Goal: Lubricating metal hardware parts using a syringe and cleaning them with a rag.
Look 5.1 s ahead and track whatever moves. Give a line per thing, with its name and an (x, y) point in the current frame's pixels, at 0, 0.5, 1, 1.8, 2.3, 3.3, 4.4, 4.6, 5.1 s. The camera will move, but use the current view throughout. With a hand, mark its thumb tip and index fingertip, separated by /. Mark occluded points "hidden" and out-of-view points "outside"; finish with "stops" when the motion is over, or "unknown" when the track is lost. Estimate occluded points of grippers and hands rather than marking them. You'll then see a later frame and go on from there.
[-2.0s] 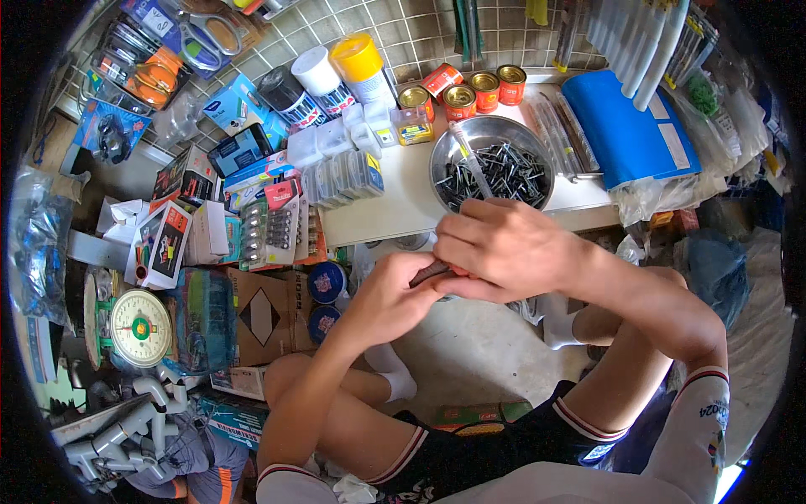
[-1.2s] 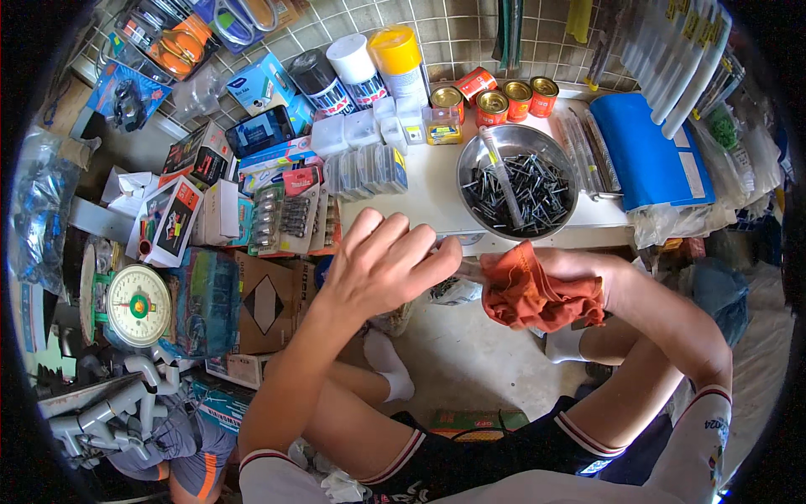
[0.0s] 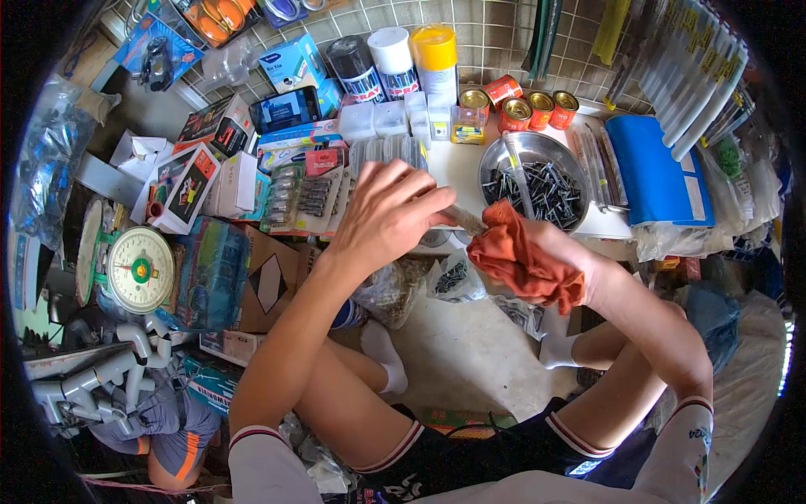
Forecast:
orange rag: (520, 258) (507, 226) (549, 127) (483, 206) (451, 206) (507, 253) (479, 234) (482, 227) (491, 245)
clear plastic tube with drill bit: (461, 219) (473, 214) (497, 223) (454, 199) (475, 241) (471, 236) (439, 206) (440, 199) (448, 204)
left hand: (438, 221)/(446, 201) (460, 224)/(462, 205) (501, 219)/(505, 223) (437, 179)/(431, 156) (479, 227)/(475, 256) (467, 245)/(458, 234) (422, 178)/(416, 206) (413, 172)/(407, 198) (428, 189)/(430, 186)
right hand: (491, 221)/(482, 255) (495, 220)/(507, 216) (559, 88)/(542, 104) (468, 219)/(494, 206) (487, 213)/(476, 202) (496, 243)/(519, 241) (486, 262)/(473, 213) (490, 254)/(479, 202) (483, 222)/(476, 238)

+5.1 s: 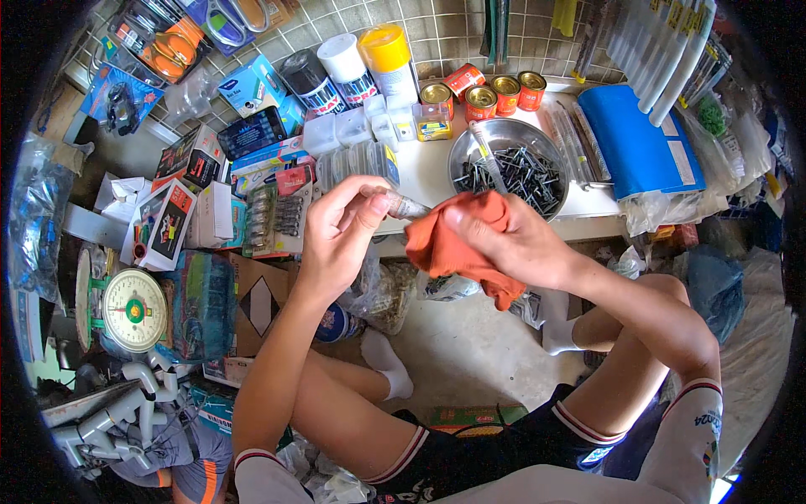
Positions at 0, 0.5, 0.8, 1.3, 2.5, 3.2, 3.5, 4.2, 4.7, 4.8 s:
orange rag: (461, 246) (443, 238) (455, 242) (462, 248) (519, 224) (539, 294) (579, 189) (619, 167) (641, 191) (570, 191)
clear plastic tube with drill bit: (411, 209) (392, 190) (394, 189) (395, 198) (419, 222) (461, 259) hidden hidden hidden hidden
left hand: (386, 197)/(391, 193) (359, 174)/(376, 166) (351, 169)/(367, 159) (383, 200)/(393, 180) (361, 220)/(360, 201) (412, 241)/(426, 228) (405, 214)/(431, 180) (406, 222)/(427, 211) (410, 229)/(422, 217) (422, 235)/(429, 212)
right hand: (447, 223)/(446, 239) (449, 267)/(420, 215) (466, 264)/(431, 219) (453, 219)/(444, 232) (501, 215)/(482, 223) (512, 304)/(497, 299) (571, 197)/(564, 201) (614, 161)/(623, 164) (612, 196)/(613, 188) (572, 195)/(567, 179)

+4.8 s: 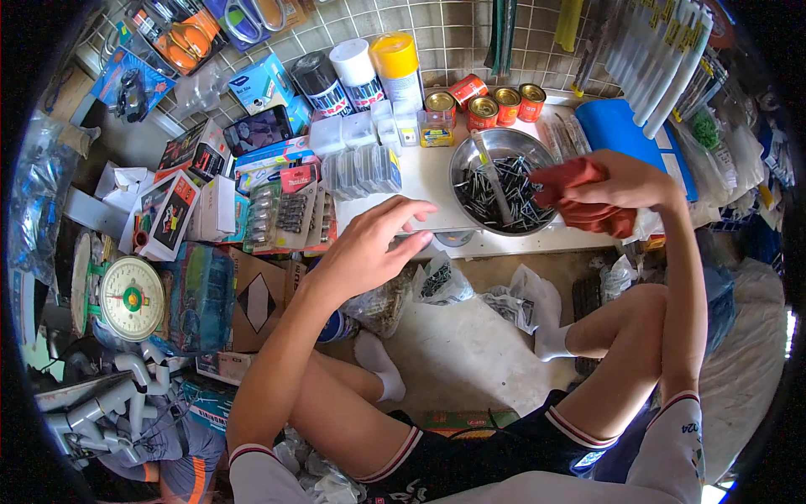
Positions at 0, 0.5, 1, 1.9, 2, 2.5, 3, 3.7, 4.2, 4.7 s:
orange rag: (579, 197) (471, 185) (462, 235) (460, 200) (459, 198) (433, 204) (454, 205) (458, 205) stops
left hand: (435, 231)/(443, 209) (432, 170)/(438, 163) (323, 132)/(336, 121) (346, 206)/(362, 174) (355, 202)/(363, 176) (352, 191)/(363, 167) (360, 188)/(360, 180) (349, 200)/(349, 190) (357, 190)/(355, 182) (363, 188)/(360, 182)
right hand: (581, 200)/(576, 185) (501, 200)/(503, 184) (514, 254)/(501, 215) (562, 168)/(552, 161) (565, 156)/(558, 151) (503, 222)/(507, 192) (510, 186)/(514, 166) (536, 183)/(527, 164) (543, 171)/(541, 155) (554, 172)/(552, 164)

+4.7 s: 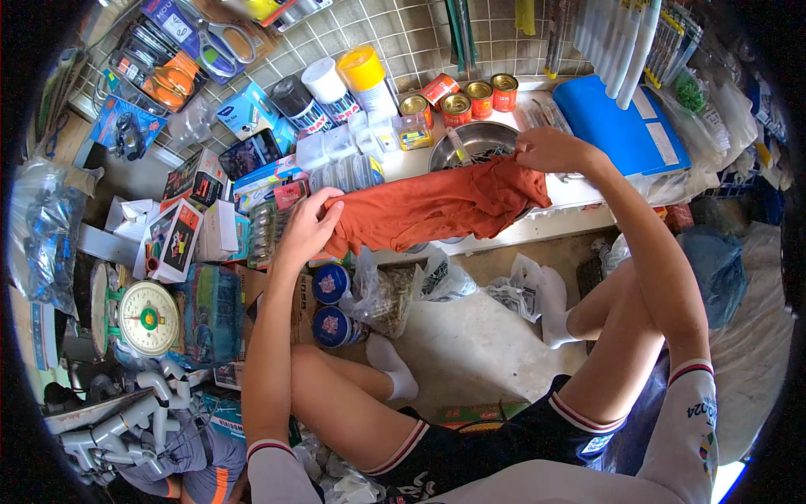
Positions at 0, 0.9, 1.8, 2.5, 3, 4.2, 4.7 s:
orange rag: (435, 205) (410, 215) (444, 188) (458, 181) (459, 196) (454, 188) (458, 184)
left hand: (340, 203)/(338, 198) (346, 204)/(346, 203) (372, 180)/(368, 178) (377, 177)/(382, 180) (393, 166)/(395, 168) (408, 166)/(389, 148) (409, 164)/(399, 150)
right hand: (521, 161)/(521, 154) (469, 173)/(487, 164) (504, 139)/(514, 132) (393, 226)/(404, 198) (424, 184)/(421, 178) (455, 159)/(470, 152) (496, 144)/(509, 146)

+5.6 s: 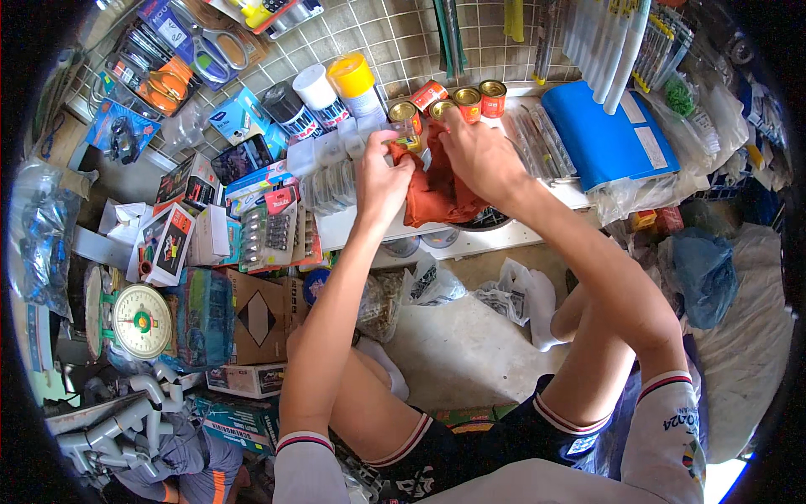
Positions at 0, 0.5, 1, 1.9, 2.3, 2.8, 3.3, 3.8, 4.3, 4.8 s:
orange rag: (435, 189) (411, 196) (393, 187) (417, 195) (440, 224) (502, 316) (458, 320) (513, 290) (523, 285) (524, 289)
clear plastic tube with yellow label: hidden hidden hidden hidden (464, 180) (464, 180) (456, 160) (477, 253) (488, 274) (499, 293)
left hand: (405, 157)/(395, 137) (402, 147)/(395, 124) (365, 153)/(324, 109) (377, 153)/(381, 158) (439, 190)/(428, 196) (511, 218)/(495, 224) (456, 180)/(442, 181) (459, 277)/(474, 284) (489, 312)/(488, 333) (503, 318)/(498, 330)
right hand: (447, 137)/(454, 121) (417, 151)/(407, 134) (399, 147)/(390, 149) (426, 144)/(418, 156) (488, 219)/(497, 202) (520, 301)/(488, 288) (476, 316)/(451, 308) (535, 283)/(505, 266) (541, 242)/(515, 266) (544, 249)/(530, 267)

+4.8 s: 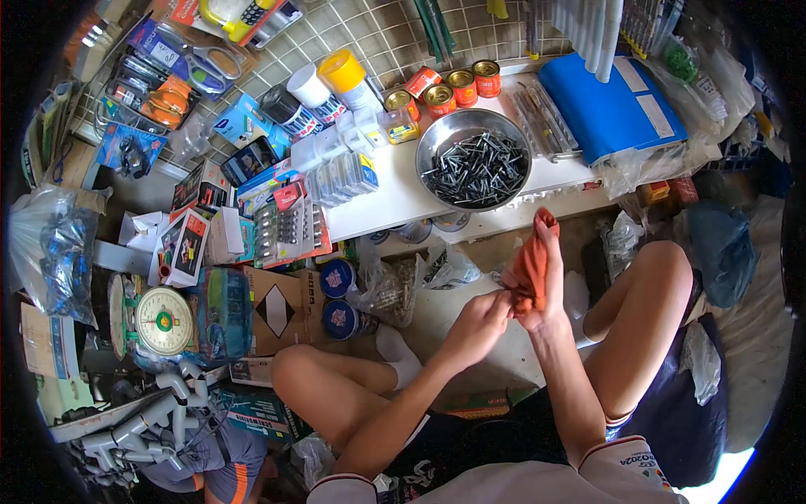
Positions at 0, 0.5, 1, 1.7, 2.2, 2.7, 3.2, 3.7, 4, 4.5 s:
orange rag: (529, 267) (543, 262) (540, 261) (542, 262) (519, 268) (538, 280) (549, 277) (548, 273) (510, 275) (494, 305)
clear plastic tube with yellow label: (502, 271) (513, 290) (508, 306) (514, 268) (482, 252) (505, 308) (518, 301) (522, 269) (523, 264) (471, 286)
left hand: (509, 297)/(506, 310) (511, 297)/(509, 308) (515, 312)/(499, 316) (492, 305)/(495, 314) (469, 287)/(480, 304) (508, 310)/(501, 328) (514, 308)/(505, 324) (496, 302)/(502, 315) (495, 307)/(494, 288) (465, 285)/(470, 274)
right hand: (547, 225)/(534, 243) (561, 221)/(543, 241) (566, 215)/(545, 231) (577, 221)/(528, 213) (542, 242)/(510, 223) (549, 239)/(530, 270) (563, 230)/(552, 254) (568, 243)/(543, 231) (512, 272)/(490, 240) (469, 305)/(461, 316)

